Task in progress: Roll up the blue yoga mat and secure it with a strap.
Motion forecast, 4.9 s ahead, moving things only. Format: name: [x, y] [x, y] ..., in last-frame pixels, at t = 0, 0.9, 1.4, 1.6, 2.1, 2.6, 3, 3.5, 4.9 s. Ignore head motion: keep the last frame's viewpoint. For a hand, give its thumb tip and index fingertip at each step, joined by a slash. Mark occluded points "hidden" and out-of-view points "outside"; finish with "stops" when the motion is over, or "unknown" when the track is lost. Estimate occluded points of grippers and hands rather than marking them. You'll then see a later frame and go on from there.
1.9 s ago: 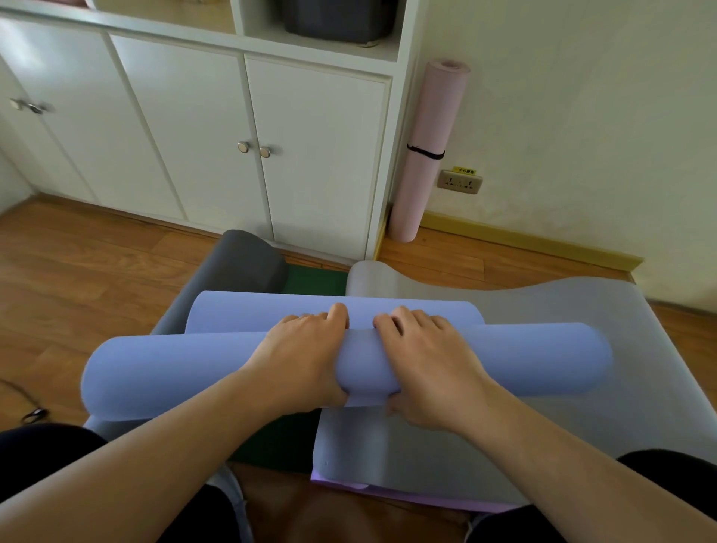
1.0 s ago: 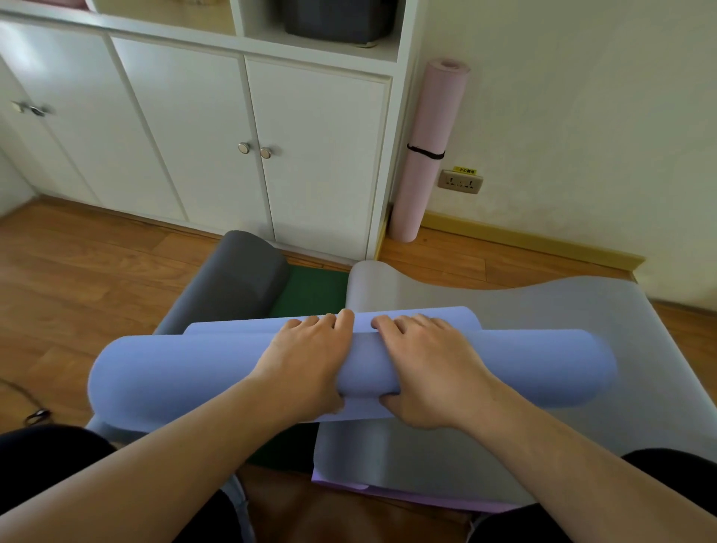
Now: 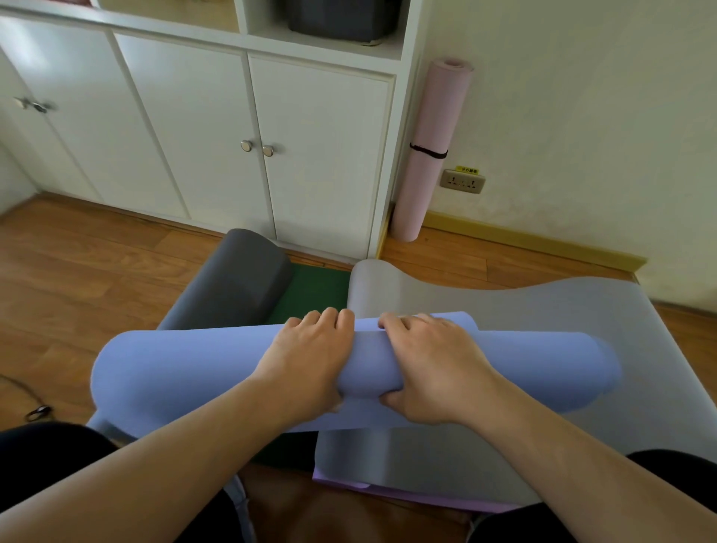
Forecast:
left hand: [342, 386]/[346, 332] [347, 389]/[351, 320] [349, 393]/[352, 322] [345, 386]/[346, 328] [345, 392]/[348, 323] [348, 389]/[348, 325] [348, 393]/[352, 321] [350, 385]/[353, 316] [357, 394]/[353, 321]

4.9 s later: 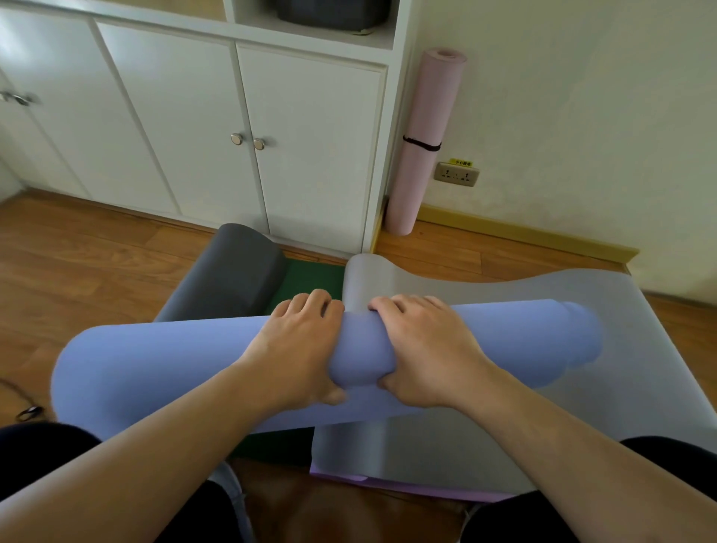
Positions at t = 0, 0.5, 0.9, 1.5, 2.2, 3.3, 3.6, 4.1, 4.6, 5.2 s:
left hand: [352, 388]/[346, 315] [348, 388]/[348, 318] [346, 387]/[346, 319] [358, 386]/[353, 315] [337, 389]/[336, 311] [345, 382]/[348, 306] [344, 390]/[347, 299] [350, 390]/[350, 299] [354, 398]/[352, 296] [347, 404]/[347, 314]
right hand: [377, 375]/[371, 315] [375, 378]/[372, 323] [381, 390]/[378, 321] [379, 380]/[374, 314] [378, 380]/[377, 315] [375, 393]/[374, 303] [373, 376]/[371, 315] [377, 377]/[373, 315] [378, 381]/[368, 311] [378, 386]/[370, 322]

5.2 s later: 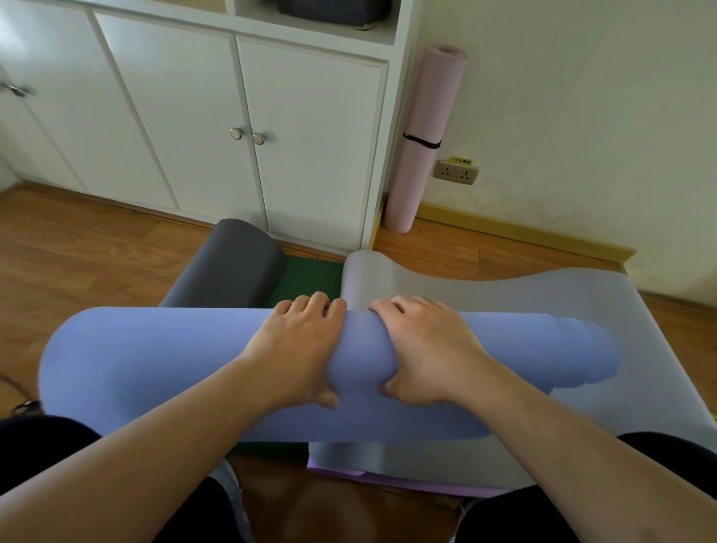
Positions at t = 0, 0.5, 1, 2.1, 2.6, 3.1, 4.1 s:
blue yoga mat: [343, 369] [345, 370] [345, 366] [347, 363] [339, 359] [335, 356] [337, 352]
left hand: [346, 399]/[347, 309] [351, 397]/[355, 304] [353, 394]/[352, 300] [358, 395]/[362, 303] [351, 387]/[350, 309] [348, 383]/[342, 310] [345, 380]/[353, 298]
right hand: [377, 381]/[370, 317] [379, 382]/[370, 317] [382, 377]/[373, 310] [380, 379]/[370, 309] [383, 382]/[368, 303] [382, 388]/[366, 295] [375, 387]/[368, 277]

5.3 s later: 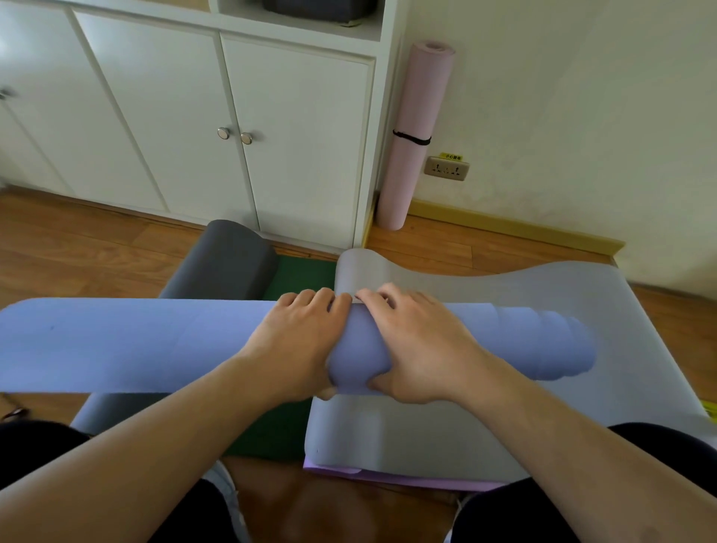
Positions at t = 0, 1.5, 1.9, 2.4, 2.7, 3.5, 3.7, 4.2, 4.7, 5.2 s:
blue yoga mat: [336, 346] [357, 301] [396, 186] [360, 261] [293, 294] [246, 346] [240, 356] [241, 410] [215, 439] [170, 494]
left hand: [350, 384]/[356, 300] [367, 334]/[360, 270] [417, 256]/[359, 168] [403, 359]/[301, 242] [326, 353]/[247, 239] outside [324, 59]/[292, 109] [285, 136]/[286, 176] [211, 230]/[225, 213] [183, 286]/[180, 283]
right hand: [366, 383]/[358, 297] [382, 321]/[372, 275] [407, 275]/[420, 248] [317, 307]/[409, 206] [260, 341]/[328, 238] [214, 340]/[284, 239] [215, 354]/[281, 242] [255, 387]/[293, 306] [271, 358]/[268, 354] [230, 337]/[223, 345]

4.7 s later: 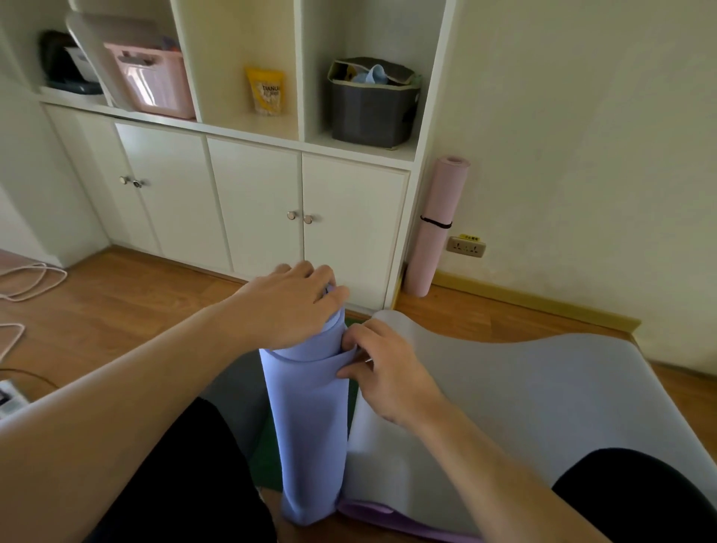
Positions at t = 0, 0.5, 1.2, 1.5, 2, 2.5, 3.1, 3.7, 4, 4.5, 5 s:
blue yoga mat: [310, 409] [291, 429] [302, 456] [303, 460] [289, 457] [279, 463] [345, 443] [520, 387] [591, 415] outside [665, 537]
left hand: [326, 279]/[323, 271] [324, 303]/[293, 311] [349, 346]/[325, 336] [338, 358]/[331, 335] [309, 355]/[301, 345] [319, 375]/[299, 318] [381, 290]/[399, 283] [649, 386]/[639, 334] outside/[712, 400] outside/[709, 531] outside/[707, 522]
right hand: [344, 364]/[345, 358] [326, 343]/[328, 343] [334, 329]/[348, 333] [342, 361]/[334, 323] [328, 351]/[336, 348] [308, 353]/[317, 329] [320, 413]/[374, 318] [633, 387]/[637, 296] [695, 441]/[711, 379] outside outside

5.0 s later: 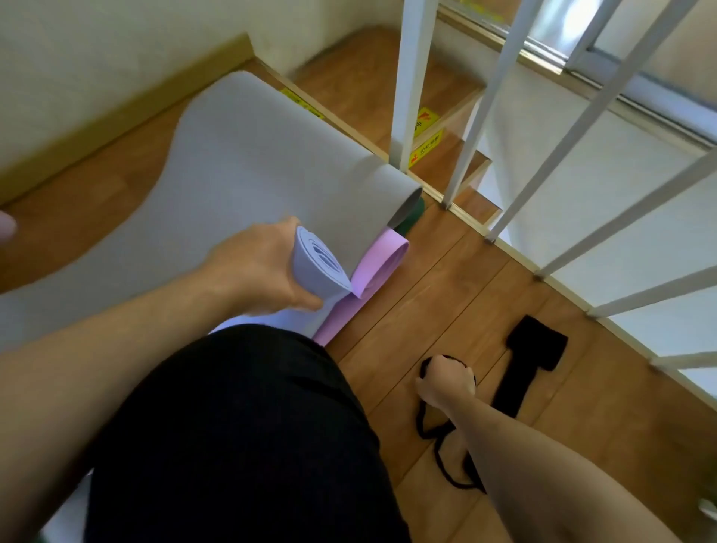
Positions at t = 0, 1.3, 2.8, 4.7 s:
blue yoga mat: [286, 311] hidden hidden outside
black elastic loop strap: [439, 360] hidden hidden outside

